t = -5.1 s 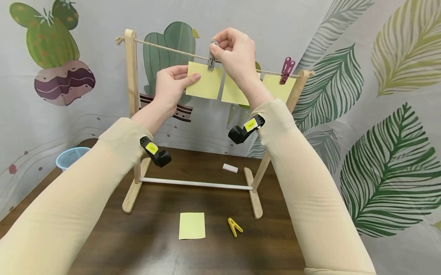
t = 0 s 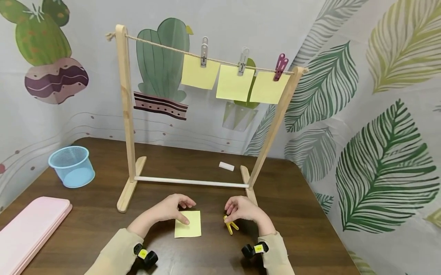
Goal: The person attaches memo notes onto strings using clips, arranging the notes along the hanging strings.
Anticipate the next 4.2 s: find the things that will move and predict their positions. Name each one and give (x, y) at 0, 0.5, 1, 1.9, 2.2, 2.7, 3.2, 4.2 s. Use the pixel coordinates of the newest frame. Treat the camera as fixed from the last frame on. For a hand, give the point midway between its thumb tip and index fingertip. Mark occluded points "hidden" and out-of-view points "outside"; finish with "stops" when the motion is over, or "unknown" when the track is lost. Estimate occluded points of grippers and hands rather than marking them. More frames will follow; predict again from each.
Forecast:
yellow clothespin: (230, 224) (229, 224) (228, 220) (226, 217) (226, 217) (226, 217) (226, 215) (226, 195)
right hand: (227, 217) (225, 220) (223, 215) (229, 209) (231, 216) (229, 223) (230, 220) (229, 196)

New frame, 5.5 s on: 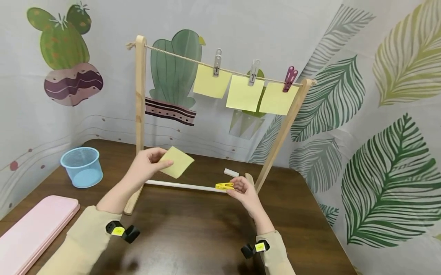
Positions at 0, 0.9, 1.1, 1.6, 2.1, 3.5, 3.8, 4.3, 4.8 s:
yellow memo note: (176, 162) (169, 106) (172, 94) (173, 72) (174, 73) (174, 75) stops
yellow clothespin: (225, 186) (211, 139) (204, 120) (196, 69) (181, 39) (176, 50) stops
left hand: (174, 161) (162, 103) (164, 89) (163, 66) (163, 66) (165, 67) (164, 67) (162, 66) (161, 70)
right hand: (229, 188) (211, 133) (206, 113) (197, 61) (182, 28) (176, 38) (173, 39) (173, 39) (178, 39)

